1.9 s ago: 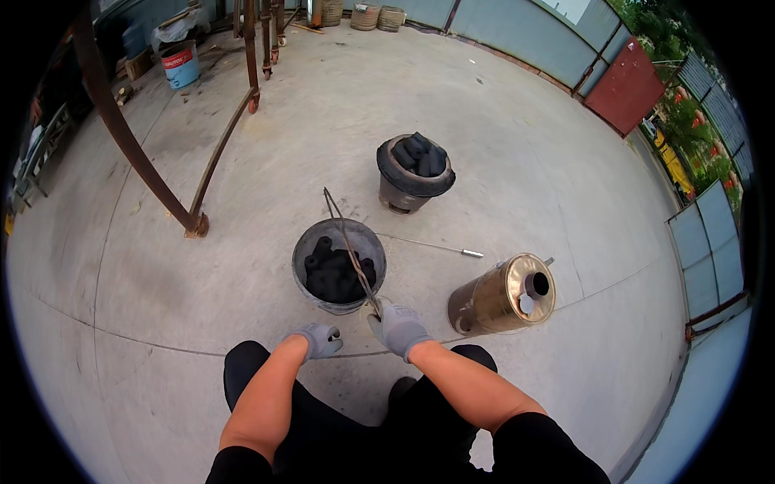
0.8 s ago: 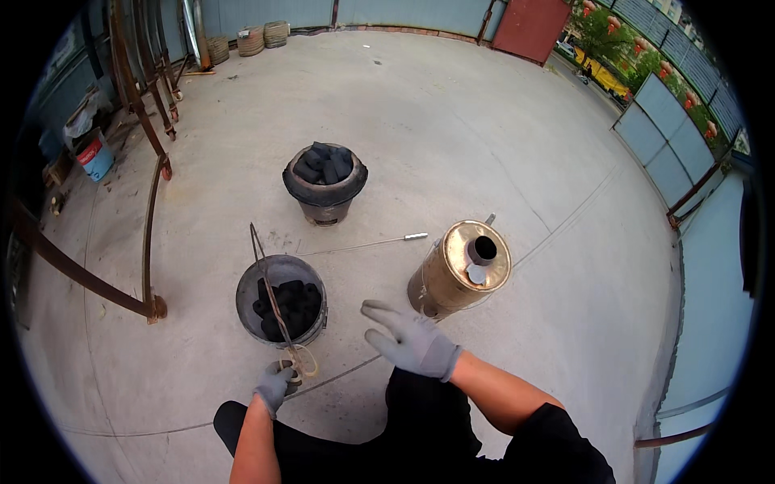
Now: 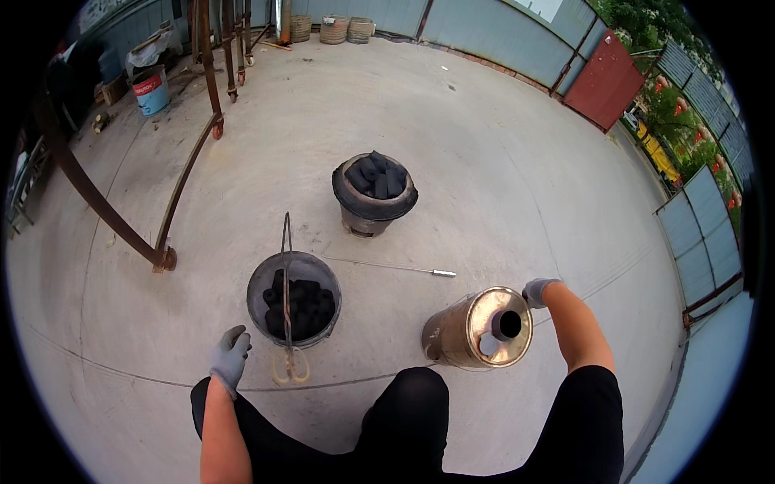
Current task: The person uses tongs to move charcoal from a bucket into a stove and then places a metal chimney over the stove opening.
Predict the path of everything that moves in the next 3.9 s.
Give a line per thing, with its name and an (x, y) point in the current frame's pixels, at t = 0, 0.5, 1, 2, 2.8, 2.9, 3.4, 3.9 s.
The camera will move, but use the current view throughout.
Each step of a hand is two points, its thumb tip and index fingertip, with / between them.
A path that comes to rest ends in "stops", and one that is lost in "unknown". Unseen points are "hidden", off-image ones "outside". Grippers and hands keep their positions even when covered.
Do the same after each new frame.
brass-colored cylindrical metal chimney: (477, 329) (467, 289) (394, 129) stops
left hand: (246, 336)/(243, 328) (247, 339)/(245, 330) (241, 352)/(237, 340) unknown
right hand: (529, 306)/(528, 304) (533, 267)/(540, 279) (485, 118)/(484, 127) (450, 111)/(441, 112) (432, 107)/(427, 116) (431, 106)/(426, 115) (433, 108)/(432, 121) (436, 112)/(430, 126)

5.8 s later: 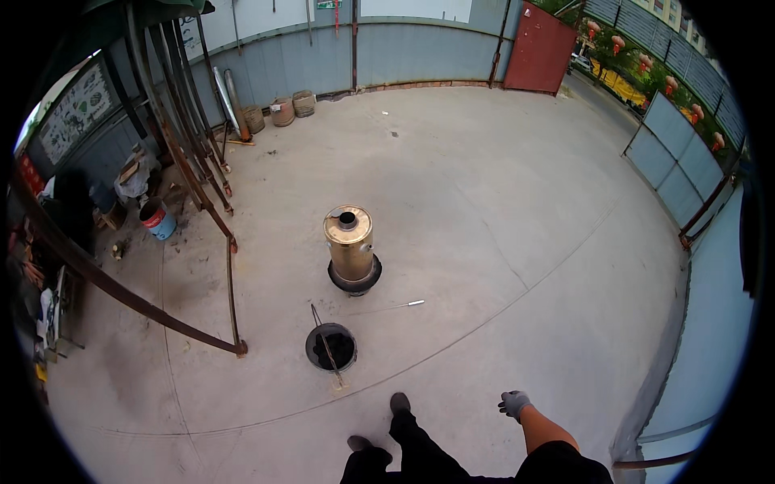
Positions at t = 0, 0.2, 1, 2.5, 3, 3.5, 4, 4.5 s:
left hand: outside (292, 481)/(292, 473) outside outside outside unknown
right hand: (501, 398)/(500, 400) (492, 411)/(490, 412) (456, 421)/(455, 422) outside outside unknown

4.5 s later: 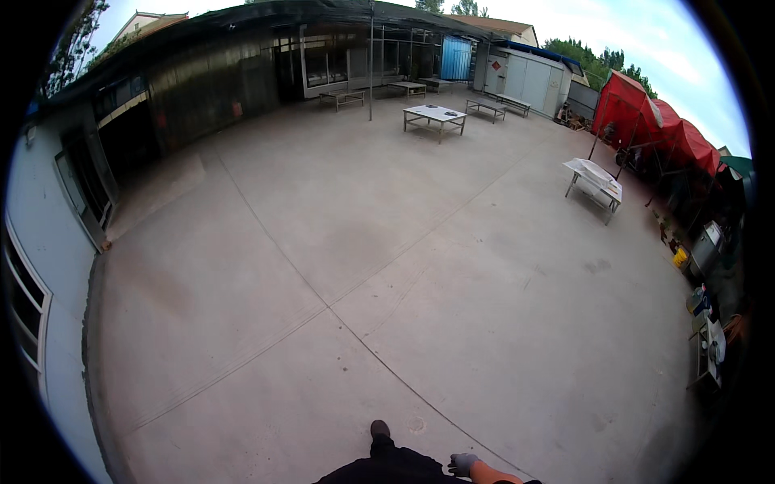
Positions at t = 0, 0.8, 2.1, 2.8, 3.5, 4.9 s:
left hand: (272, 477)/(274, 476) (221, 335)/(223, 339) (216, 247)/(219, 252) (194, 221)/(195, 226) (177, 184)/(177, 188) (206, 170)/(206, 176)
right hand: (450, 453)/(447, 455) (362, 316)/(367, 325) (299, 209)/(301, 213) (257, 186)/(260, 191) (244, 184)/(244, 190) (255, 180)/(255, 187)

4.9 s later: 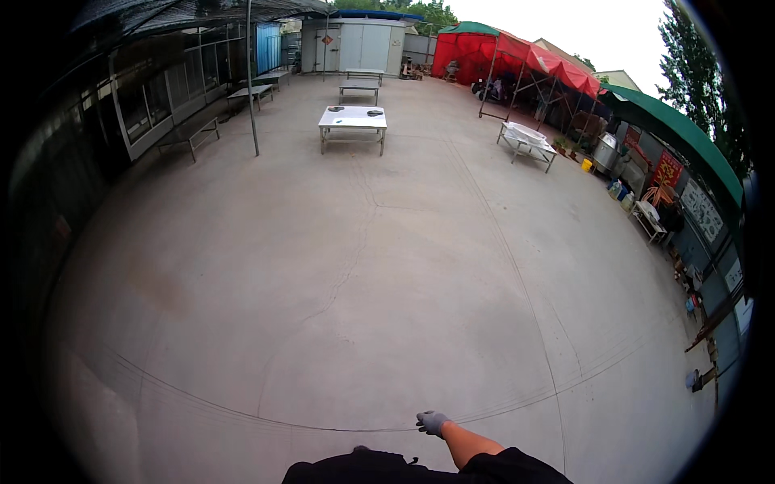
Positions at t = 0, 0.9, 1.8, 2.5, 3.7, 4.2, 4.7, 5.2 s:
left hand: outside outside (164, 464)/(169, 466) (102, 435)/(106, 437) unknown
right hand: (417, 417)/(416, 420) (325, 399)/(333, 402) (178, 323)/(185, 326) (129, 329)/(133, 333) (63, 362)/(65, 364) (52, 372)/(53, 374) unknown

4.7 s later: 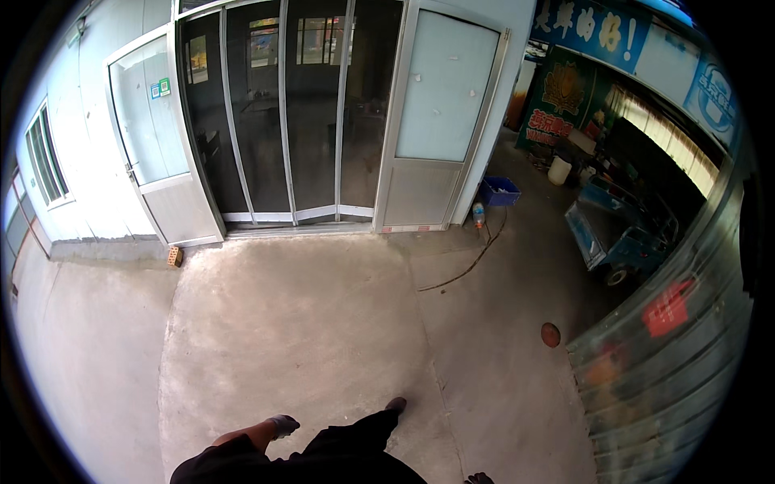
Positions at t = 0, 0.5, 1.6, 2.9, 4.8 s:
left hand: (298, 425)/(297, 429) (408, 328)/(403, 330) (491, 259)/(486, 266) (527, 199)/(527, 202) (504, 140)/(503, 143)
right hand: (474, 477)/(470, 478) (500, 423)/(495, 427) (568, 291)/(566, 293) (581, 227)/(580, 229) (528, 152)/(528, 154)

